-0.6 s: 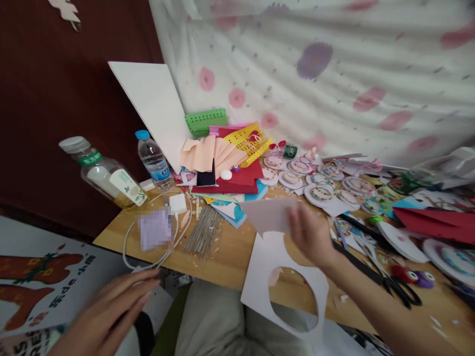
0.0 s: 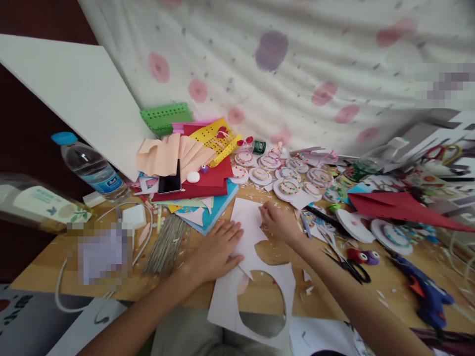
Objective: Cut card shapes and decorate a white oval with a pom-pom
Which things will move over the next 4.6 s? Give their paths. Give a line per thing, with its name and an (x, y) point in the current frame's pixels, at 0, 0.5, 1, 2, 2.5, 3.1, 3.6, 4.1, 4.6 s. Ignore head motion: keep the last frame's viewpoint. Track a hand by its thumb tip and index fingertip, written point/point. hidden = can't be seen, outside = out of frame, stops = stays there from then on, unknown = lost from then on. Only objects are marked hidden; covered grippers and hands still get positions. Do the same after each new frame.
thin bendable metal wire: hidden hidden (161, 248) (132, 290) (118, 316) (167, 272) (220, 218) (380, 181) (305, 222)
left hand: (243, 257)/(246, 232) (216, 235)/(220, 225) (169, 246)/(172, 249) (139, 299)/(132, 296) outside outside outside (107, 284)/(103, 286) (214, 252)/(221, 237)
right hand: (264, 208)/(266, 213) (310, 228)/(305, 231) (254, 232)/(250, 231) (219, 268)/(209, 269) (153, 302)/(155, 306) (156, 265)/(152, 285) (221, 213)/(211, 225) (397, 162)/(373, 178) (333, 212)/(325, 216)

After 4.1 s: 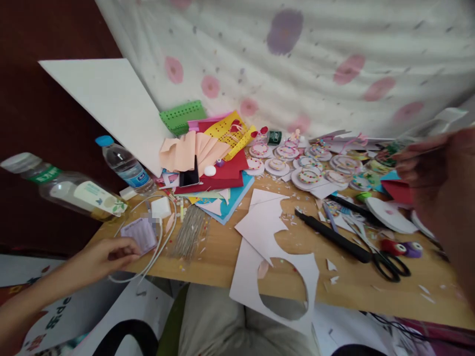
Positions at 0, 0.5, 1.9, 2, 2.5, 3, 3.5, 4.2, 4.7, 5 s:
thin bendable metal wire: (412, 153) (325, 207) (269, 233) (271, 234) (253, 211) (266, 234) (247, 203) (261, 213) (259, 216) (257, 224)
left hand: (144, 259)/(141, 261) (233, 232)/(239, 221) (257, 223)/(260, 237) (261, 221)/(265, 234) (261, 194)/(261, 197) (276, 196)/(275, 198) (253, 192)/(259, 193) (256, 220)/(261, 219) (250, 227)/(260, 223) (253, 232)/(260, 231)
right hand: (434, 130)/(403, 151) (357, 195)/(348, 199) (294, 226)/(279, 229) (289, 222)/(272, 221) (285, 213)/(270, 207) (283, 213)/(268, 206) (274, 199)/(275, 204) (267, 210)/(265, 216) (281, 220)/(271, 221) (275, 229)/(260, 224)

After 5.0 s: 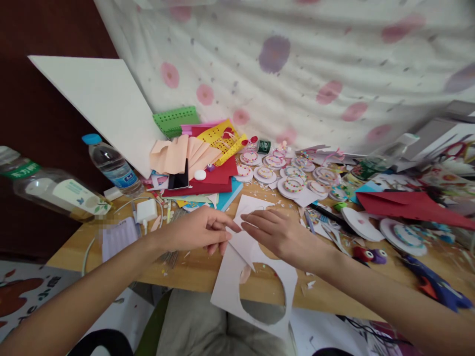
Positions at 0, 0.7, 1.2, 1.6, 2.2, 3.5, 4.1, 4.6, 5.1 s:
thin bendable metal wire: (240, 229) (245, 216) (237, 227) (238, 230) (237, 225) (244, 236) (252, 220) (243, 223) (247, 232)
left hand: (235, 237)/(243, 236) (229, 210)/(239, 218) (237, 221)/(238, 227) (235, 232)/(228, 236) (221, 223)/(219, 228) (234, 232)/(232, 233) (235, 237)/(234, 232) (230, 224)/(231, 227) (238, 234)/(246, 235)
right hand: (256, 235)/(243, 230) (242, 236)/(235, 241) (234, 252)/(226, 255) (242, 256)/(237, 258) (265, 232)/(256, 216) (253, 225)/(255, 230) (249, 229)/(254, 235) (256, 227)/(256, 227) (259, 225)/(260, 232)

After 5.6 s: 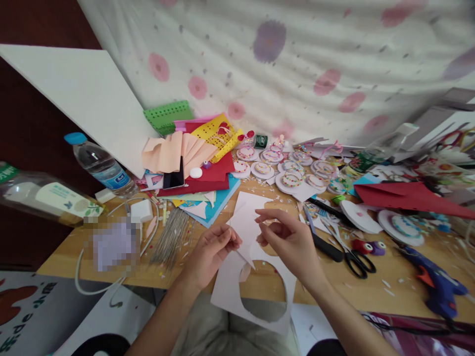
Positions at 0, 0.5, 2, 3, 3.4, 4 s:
thin bendable metal wire: (247, 237) (242, 229) (244, 240) (241, 230) stops
left hand: (234, 231)/(234, 241) (238, 233)/(236, 246) (245, 235)/(243, 246) (237, 241)/(235, 244) (236, 241)/(234, 246) (236, 243)/(237, 249)
right hand: (259, 225)/(256, 215) (251, 223)/(242, 221) (251, 240)/(256, 247) (257, 225)/(249, 231) (249, 226)/(246, 232) (248, 230)/(248, 236)

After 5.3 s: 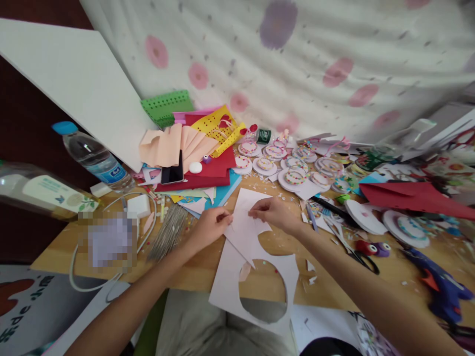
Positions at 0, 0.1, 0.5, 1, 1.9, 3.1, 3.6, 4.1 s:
left hand: (236, 218)/(232, 226) (236, 217)/(234, 220) (251, 233)/(248, 206) (251, 228)/(250, 206) (248, 233)/(245, 209) (243, 233)/(239, 214) (244, 233)/(239, 216) (236, 240)/(241, 221)
right hand: (249, 213)/(253, 218) (250, 212)/(253, 217) (251, 210)/(253, 216) (261, 218)/(258, 209) (258, 226)/(252, 214) (258, 233)/(253, 234) (257, 232)/(252, 227) (253, 232)/(245, 215)

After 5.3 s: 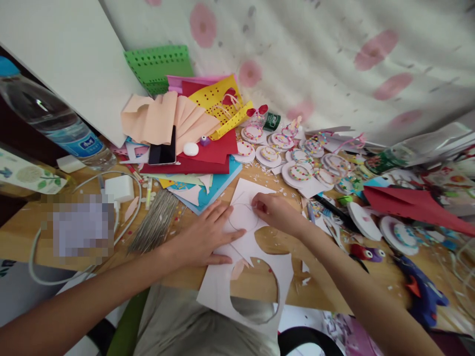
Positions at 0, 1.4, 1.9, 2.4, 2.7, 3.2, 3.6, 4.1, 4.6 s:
right hand: (257, 210)/(254, 210) (253, 206)/(250, 208) (254, 207)/(251, 207) (253, 212)/(243, 211) (252, 213)/(240, 211) (252, 218)/(240, 207) stops

